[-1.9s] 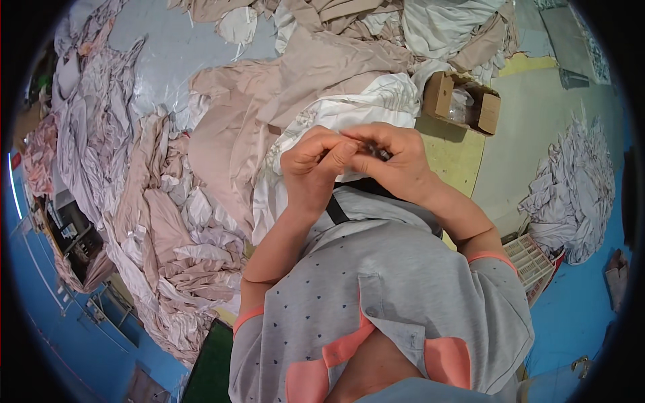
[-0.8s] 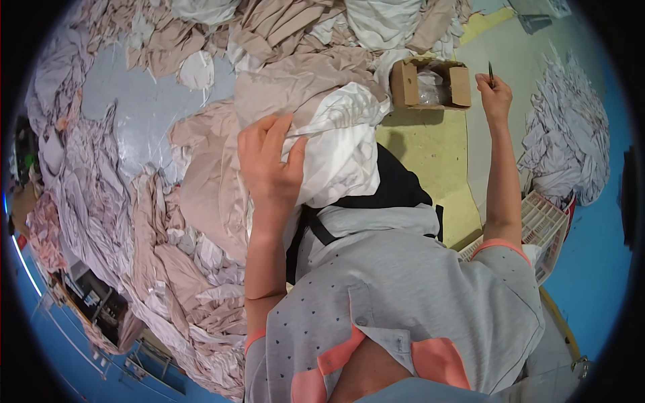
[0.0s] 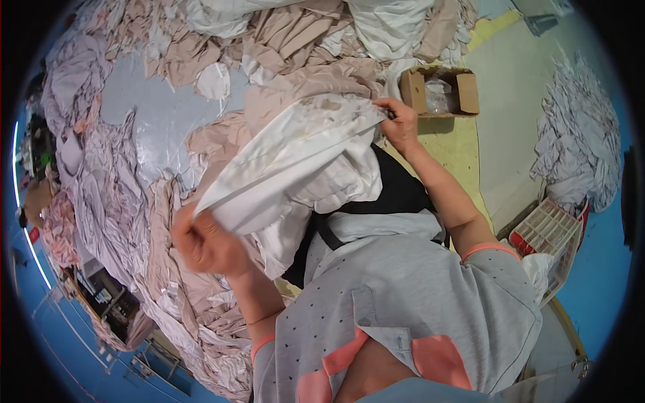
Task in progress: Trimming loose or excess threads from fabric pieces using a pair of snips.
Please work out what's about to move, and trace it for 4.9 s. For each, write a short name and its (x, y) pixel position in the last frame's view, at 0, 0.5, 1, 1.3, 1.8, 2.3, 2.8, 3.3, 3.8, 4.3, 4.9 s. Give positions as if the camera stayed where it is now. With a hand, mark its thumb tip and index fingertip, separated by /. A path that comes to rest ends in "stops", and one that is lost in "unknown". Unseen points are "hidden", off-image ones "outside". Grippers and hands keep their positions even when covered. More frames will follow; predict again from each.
black thread snips: (388, 113) (400, 181) (384, 55) (377, 24) (387, 18) (383, 21) (372, 42) (367, 48) (365, 49) (341, 114) (319, 137)
white embroidered fabric: (300, 166) (245, 262) (251, 253) (260, 222) (263, 216) (263, 218) (266, 209) (296, 173) (287, 175) (277, 185) (275, 191)
left hand: (198, 208)/(199, 207) (170, 366)/(172, 360) (192, 313)/(193, 311) (200, 270)/(201, 270) (201, 255)/(203, 256) (201, 253)/(204, 255) (206, 249)/(205, 252) (262, 158)/(252, 150) (293, 139)/(288, 137) (299, 120)/(304, 130) (296, 122)/(302, 130)
right hand: (378, 113)/(376, 103) (384, 174)/(374, 171) (372, 80)/(377, 73) (367, 45)/(368, 42) (377, 32)/(377, 31) (375, 36)/(375, 34) (360, 55)/(361, 54) (357, 61)/(351, 58) (353, 61)/(349, 60) (325, 120)/(315, 110) (326, 134)/(309, 129)

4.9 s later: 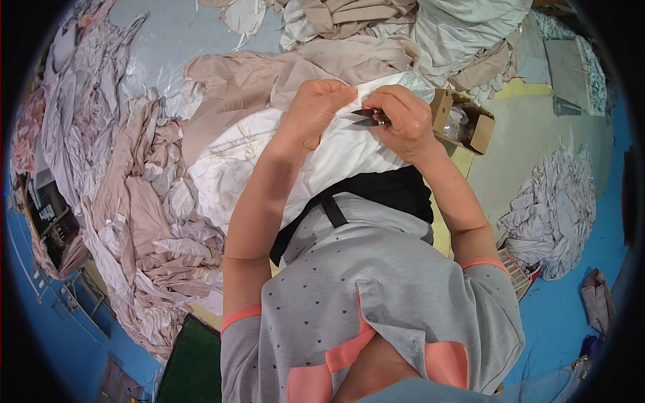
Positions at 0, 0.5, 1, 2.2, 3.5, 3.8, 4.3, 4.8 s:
black thread snips: (373, 117) (397, 139) (459, 102) (327, 131) (396, 126) (403, 126) (404, 140) (434, 174)
white embroidered fabric: (314, 153) (314, 152) (314, 153) (295, 173) (342, 154) (352, 149) (333, 135) (339, 135)
left hand: (355, 91)/(356, 101) (355, 90)/(358, 101) (353, 90)/(352, 88) (299, 112)/(305, 115) (371, 102)/(378, 109) (374, 117)/(379, 125) (378, 152)/(381, 158) (386, 161)/(389, 168)
right hand: (377, 116)/(370, 105) (382, 132)/(393, 123) (432, 100)/(431, 107) (335, 140)/(329, 119) (391, 134)/(397, 115) (396, 134)/(405, 118) (404, 148)/(414, 130) (400, 184)/(414, 143)

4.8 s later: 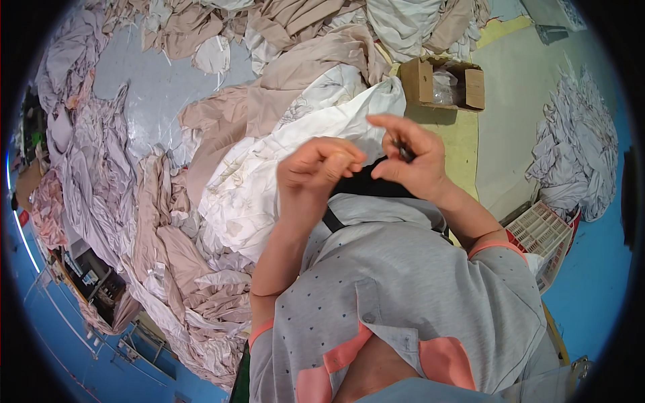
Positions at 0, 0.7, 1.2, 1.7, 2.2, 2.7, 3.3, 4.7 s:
black thread snips: (403, 149) (502, 84) (445, 97) (369, 121) (429, 101) (363, 143) (390, 120) (363, 132)
white embroidered fabric: (287, 146) (287, 146) (316, 141) (308, 144) (310, 146) (300, 151) (291, 157) (287, 162)
left hand: (341, 154)/(348, 160) (332, 125)/(332, 123) (351, 110)/(349, 105) (350, 111)/(344, 115) (337, 118)/(334, 127) (333, 126)/(329, 141) (332, 126)/(325, 144) (302, 139)/(302, 150)
right hand: (370, 171)/(372, 125) (486, 79)/(484, 77) (430, 95)/(427, 81) (359, 129)/(368, 119) (408, 98)/(413, 101) (358, 138)/(350, 127) (374, 120)/(376, 115) (347, 139)/(350, 133)

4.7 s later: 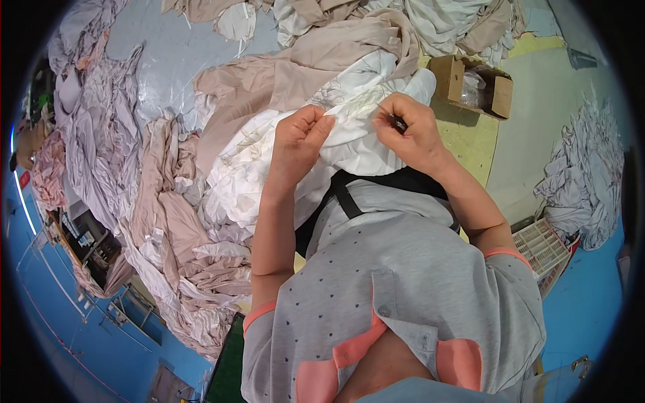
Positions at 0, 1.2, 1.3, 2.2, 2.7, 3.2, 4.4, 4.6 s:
black thread snips: (397, 122) (393, 116) (396, 114) (389, 110) (398, 104) (381, 109) (377, 116) (372, 122)
white embroidered fabric: (314, 141) (305, 148) (306, 148) (294, 158) (298, 156) (304, 151) (320, 145) (319, 146)
left hand: (332, 119)/(330, 131) (354, 126)/(352, 110) (354, 124)/(352, 108) (359, 121)/(350, 104) (358, 116)/(357, 114) (347, 119)/(349, 124) (336, 115)/(336, 121) (339, 121)/(340, 125)
right hand: (379, 126)/(384, 121) (371, 122)/(373, 120) (372, 119)/(373, 113) (381, 114)/(383, 109) (379, 111)/(377, 101) (368, 120)/(365, 92) (369, 129)/(366, 104) (373, 132)/(369, 107)

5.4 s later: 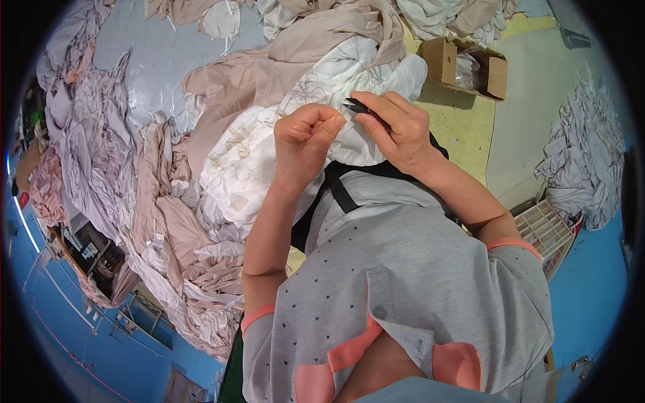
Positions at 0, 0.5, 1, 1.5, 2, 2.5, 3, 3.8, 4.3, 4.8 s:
black thread snips: (365, 111) (367, 112) (335, 123) (335, 121) (379, 139) (508, 73) (505, 61) (480, 66) (361, 106) (358, 33)
white embroidered fabric: (307, 131) (303, 135) (292, 140) (292, 139) (297, 138) (297, 138) (306, 136) (314, 133) (310, 147) (287, 140)
left hand: (340, 120)/(339, 124) (326, 118)/(327, 121) (309, 120)/(312, 120) (312, 127)/(317, 128) (346, 150)/(352, 155) (354, 148)/(346, 129) (349, 125)/(338, 120) (327, 117)/(329, 123) (302, 151)/(301, 147) (266, 115)/(260, 118)
right hand: (363, 117)/(359, 95) (365, 119)/(359, 98) (347, 132)/(337, 114) (346, 128)/(335, 112) (361, 163)/(353, 146) (483, 69)/(477, 69) (491, 57)/(501, 48) (461, 63)/(462, 57) (353, 125)/(352, 112) (351, 50)/(358, 45)

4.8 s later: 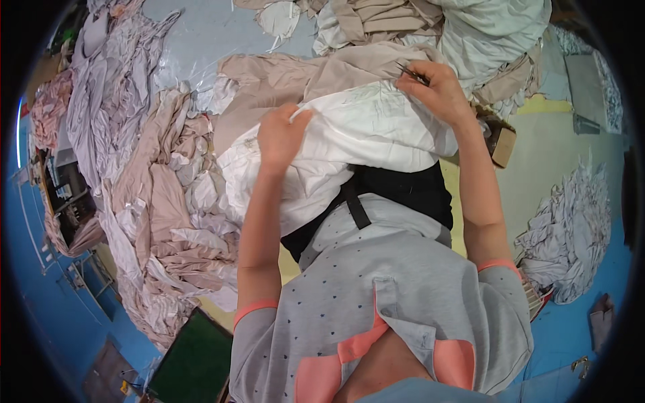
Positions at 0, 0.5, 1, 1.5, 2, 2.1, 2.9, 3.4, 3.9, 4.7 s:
black thread snips: (414, 76) (426, 76) (396, 99) (393, 102) (394, 101) (392, 102) (382, 116) (382, 118) (387, 117) hidden
white embroidered fabric: (324, 144) (323, 144) (313, 147) (309, 148) (310, 147) (310, 148) (302, 149) (303, 147) (305, 145) hidden
left hand: (309, 116)/(300, 117) (369, 107)/(367, 95) (357, 104)/(358, 103) (356, 104)/(356, 104) (352, 109)/(349, 95) (358, 108)/(356, 96) (354, 114)/(350, 110) stops
right hand: (404, 87)/(410, 86) (409, 87)/(415, 85) (388, 98)/(387, 90) (385, 103)/(385, 92) (383, 106)/(381, 92) (382, 106)/(380, 92) (381, 123)/(380, 105) (380, 123)/(378, 104) (379, 121)/(383, 101) unknown

